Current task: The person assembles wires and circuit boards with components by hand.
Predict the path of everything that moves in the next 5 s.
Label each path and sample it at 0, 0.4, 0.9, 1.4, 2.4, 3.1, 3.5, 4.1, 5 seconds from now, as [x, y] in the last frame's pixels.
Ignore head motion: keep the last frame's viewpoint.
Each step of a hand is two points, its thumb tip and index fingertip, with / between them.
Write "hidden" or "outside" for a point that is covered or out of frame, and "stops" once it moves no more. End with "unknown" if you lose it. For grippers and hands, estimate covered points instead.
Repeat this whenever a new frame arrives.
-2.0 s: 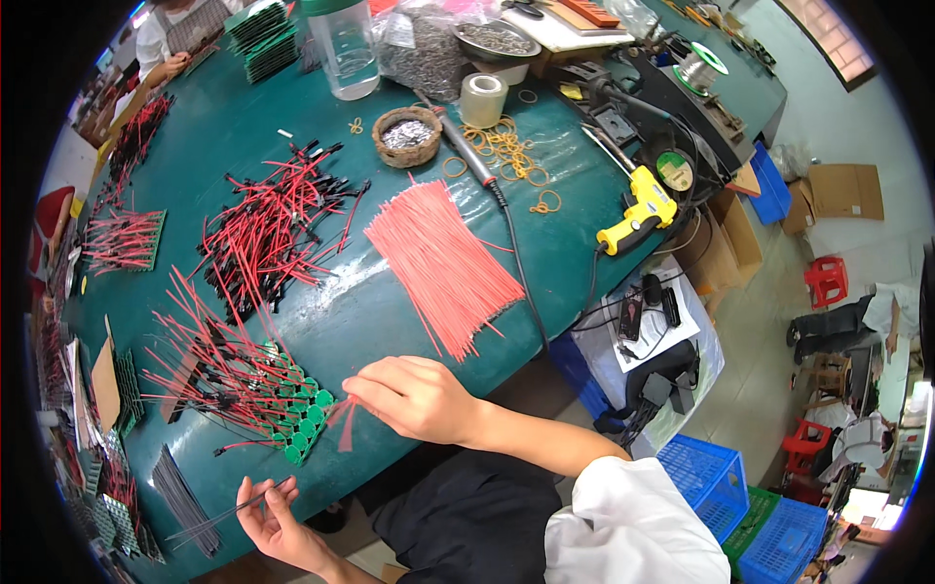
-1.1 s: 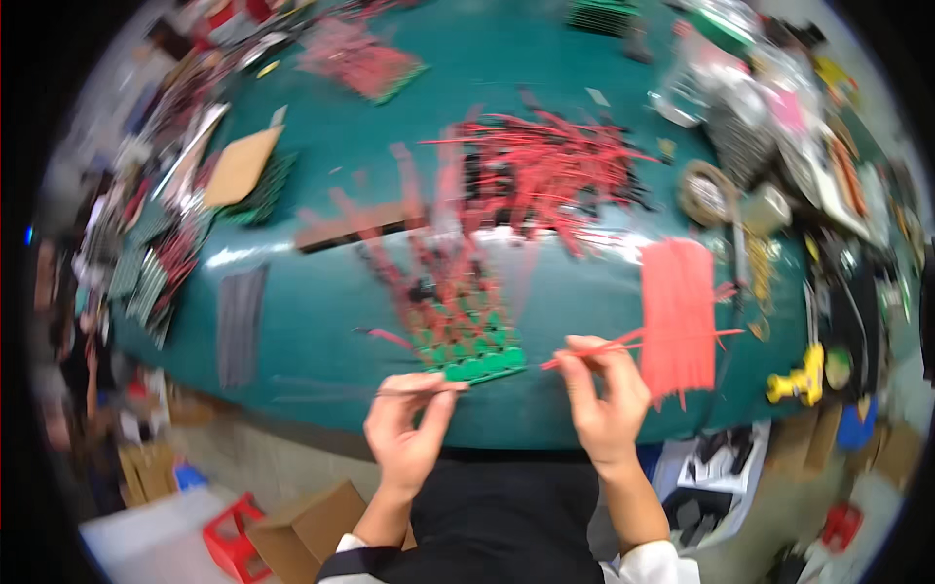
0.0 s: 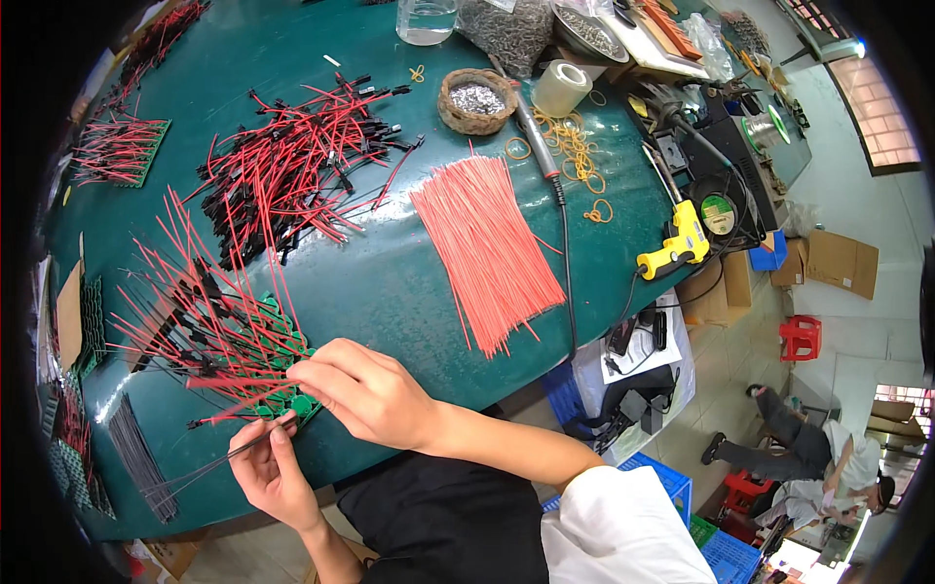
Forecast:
small bunch of black wires: [216, 461] [232, 459] [272, 450] [273, 446] [269, 460] [275, 451] [281, 445] [292, 435] [294, 436]
small bunch of red wires: [241, 383] [333, 310] [350, 335] [350, 334] [373, 313] [376, 310] [384, 303] [379, 315] [386, 328]
left hand: [272, 432]/[255, 419] [287, 422]/[273, 415] [300, 398]/[288, 395] [303, 397]/[289, 393] [288, 412]/[277, 411] [292, 404]/[283, 402] [305, 386]/[267, 361] [326, 404]/[307, 395] [326, 398]/[311, 394]
right hand: [311, 388]/[300, 365] [320, 370]/[317, 361] [319, 371]/[314, 365] [322, 371]/[314, 362] [339, 356]/[333, 348] [339, 354]/[334, 347] [354, 355]/[344, 340] [350, 367]/[344, 359] [349, 373]/[342, 365]

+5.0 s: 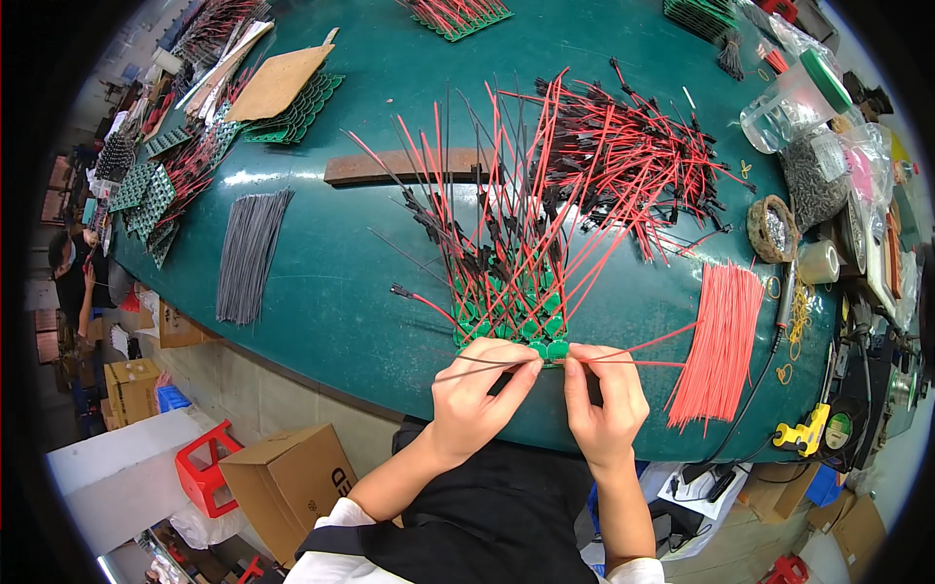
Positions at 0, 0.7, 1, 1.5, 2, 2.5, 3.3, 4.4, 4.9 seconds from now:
small bunch of black wires: [476, 371] [483, 363] [482, 359] [499, 349] [490, 356] [482, 364] hidden hidden hidden
small bunch of red wires: [637, 353] [622, 350] [615, 344] [650, 354] [655, 354] [627, 344] [607, 354] hidden hidden
left hand: [534, 364]/[531, 353] [534, 361]/[530, 349] [533, 363]/[530, 351] [538, 358]/[535, 348] [543, 361]/[548, 327] [517, 365]/[508, 355] [522, 358]/[516, 338] [476, 380]/[484, 371] [554, 392]/[569, 339]
right hand: [571, 360]/[580, 353] [570, 357]/[577, 335] [569, 360]/[580, 330] [584, 355]/[593, 338] [597, 363]/[607, 342] [562, 360]/[574, 351] [554, 362]/[562, 353] [642, 275]/[662, 279] [623, 429]/[616, 438]

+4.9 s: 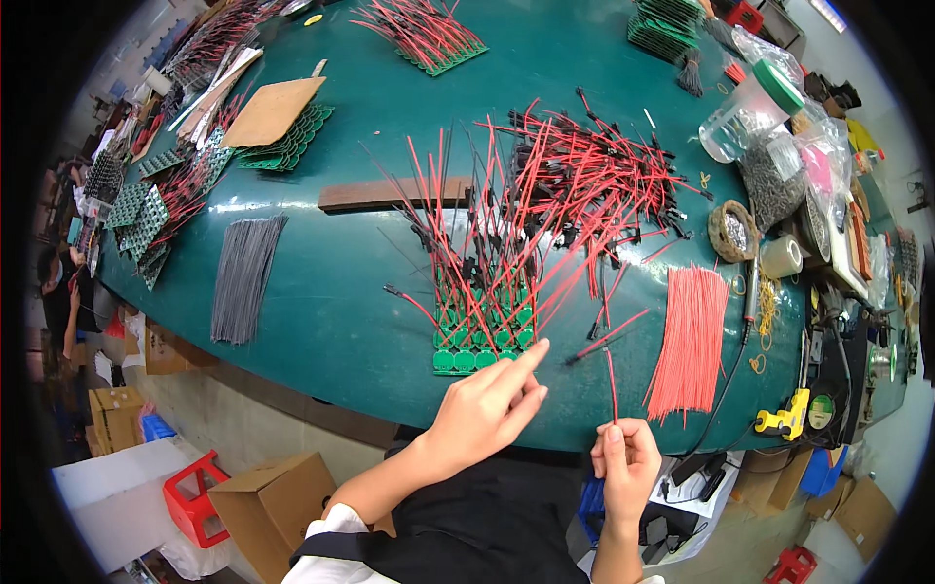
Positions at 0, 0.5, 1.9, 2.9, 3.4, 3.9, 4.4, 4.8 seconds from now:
red-black lead with plug: [611, 385] [583, 396] [486, 377] hidden hidden hidden hidden hidden
red-black lead with plug: hidden [547, 364] [582, 353] [501, 372] [510, 374] [511, 370] [517, 350] hidden
red-black lead with plug: hidden hidden hidden hidden [595, 299] [604, 315] [614, 334] [581, 404]
left hand: [539, 395]/[549, 345] [562, 449]/[568, 425] [504, 370]/[499, 362] [522, 378]/[519, 366] [523, 369]/[521, 363] [521, 368]/[517, 365] [529, 364]/[522, 357] [541, 393]/[543, 381]
right hand: [607, 426]/[601, 436] [571, 444]/[581, 436] [597, 398]/[605, 396] [589, 347]/[603, 341] [595, 339]/[612, 341] [604, 362]/[616, 368] [601, 385]/[613, 379] [604, 438]/[619, 432]

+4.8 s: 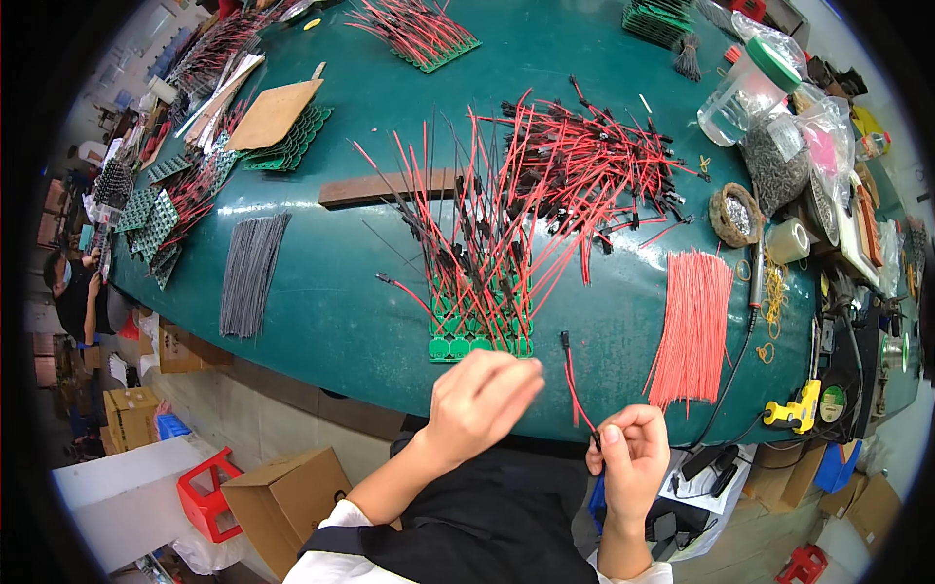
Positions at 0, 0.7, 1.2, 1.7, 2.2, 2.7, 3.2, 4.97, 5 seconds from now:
red-black lead with plug: [576, 391] [464, 394] [450, 345] [452, 346] hidden hidden hidden hidden hidden
red-black lead with plug: hidden [574, 373] [579, 367] [593, 362] [517, 406] [419, 342] [423, 343] [452, 343] [453, 343]
red-black lead with plug: hidden hidden hidden hidden hidden hidden [597, 270] [623, 373] [613, 371]
left hand: [534, 379]/[534, 366] [495, 411]/[495, 396] [472, 355]/[466, 344] [478, 354]/[470, 347] [502, 414]/[499, 384] [455, 357]/[450, 346] [454, 356]/[450, 345] [463, 353]/[449, 344] [464, 352]/[447, 338]
right hand: [600, 427]/[616, 421] [510, 421]/[518, 417] [593, 412]/[606, 406] [600, 406]/[611, 408] [522, 424]/[536, 418] [591, 282]/[603, 269] [603, 298]/[615, 303] [593, 422]/[596, 410] [585, 424]/[587, 412]

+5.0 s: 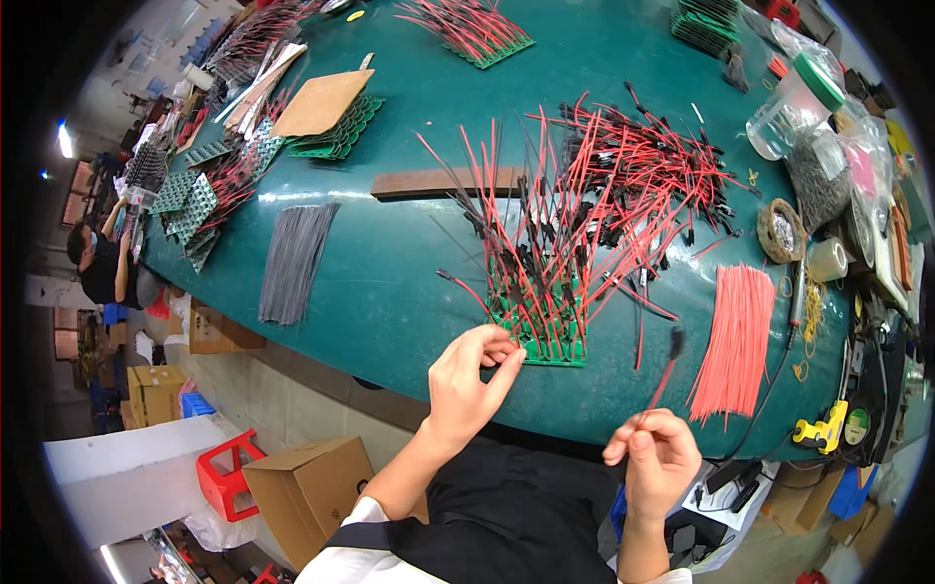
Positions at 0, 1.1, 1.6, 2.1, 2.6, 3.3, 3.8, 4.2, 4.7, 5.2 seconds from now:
red-black lead with plug: [663, 380] [462, 358] [475, 357] hidden hidden hidden hidden hidden hidden hidden
small bunch of black wires: hidden hidden hidden hidden hidden [301, 264] [328, 293] [412, 342] [437, 333] [440, 335]
small bunch of red wires: hidden hidden hidden hidden hidden [741, 370] [676, 399] [641, 396] [588, 361] [572, 367]
left hand: [517, 352]/[503, 337] [490, 356]/[490, 342] [497, 355]/[494, 345] [501, 350]/[486, 336] [304, 281]/[292, 281] [295, 279]/[294, 280] [344, 309]/[352, 293] [448, 346]/[447, 335] [480, 356]/[472, 343] [481, 357]/[473, 344]
right hand: [633, 431]/[635, 419] [653, 349]/[662, 319] [675, 382]/[682, 361] [735, 360]/[741, 361] [735, 355]/[745, 350] [729, 365]/[722, 362] [641, 381]/[644, 373] [569, 384]/[575, 374] [517, 354]/[524, 347] [506, 357]/[510, 344]

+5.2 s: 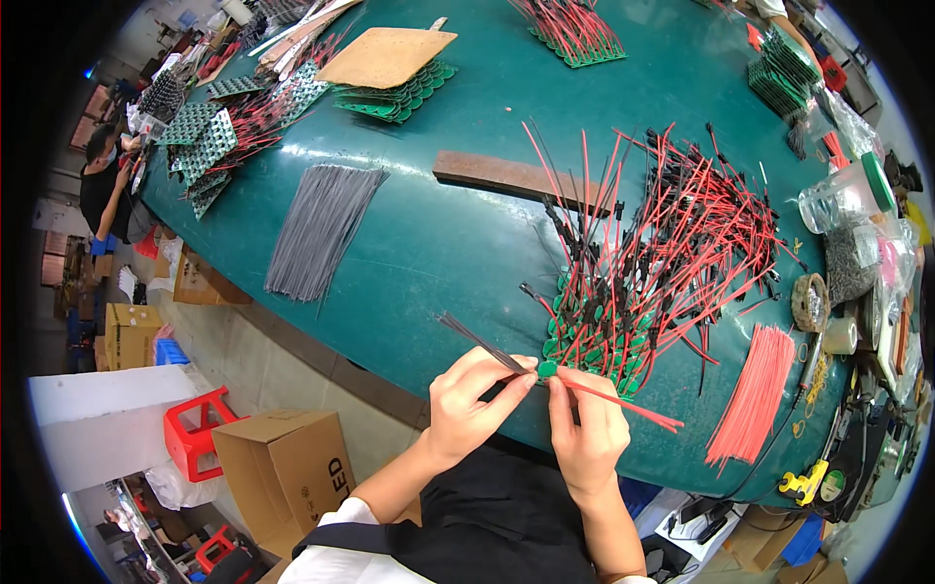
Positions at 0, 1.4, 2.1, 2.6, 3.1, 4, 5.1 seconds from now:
small bunch of black wires: [488, 346] [504, 374] [497, 378] [501, 381] [525, 384] [514, 380] hidden
small bunch of red wires: [624, 403] [638, 400] [626, 389] [677, 390] [667, 395] [649, 407] [701, 418]
left hand: [528, 377]/[524, 363] [544, 387]/[542, 373] [545, 382]/[546, 371] [542, 386]/[545, 373] [552, 382]/[563, 354] [567, 389]/[565, 378] [573, 387]/[592, 349]
right hand: [556, 381]/[566, 370] [581, 382]/[592, 369] [584, 387]/[600, 363] [610, 393]/[623, 387] [605, 387]/[614, 385] [596, 389]/[612, 375] [681, 421]/[696, 400]

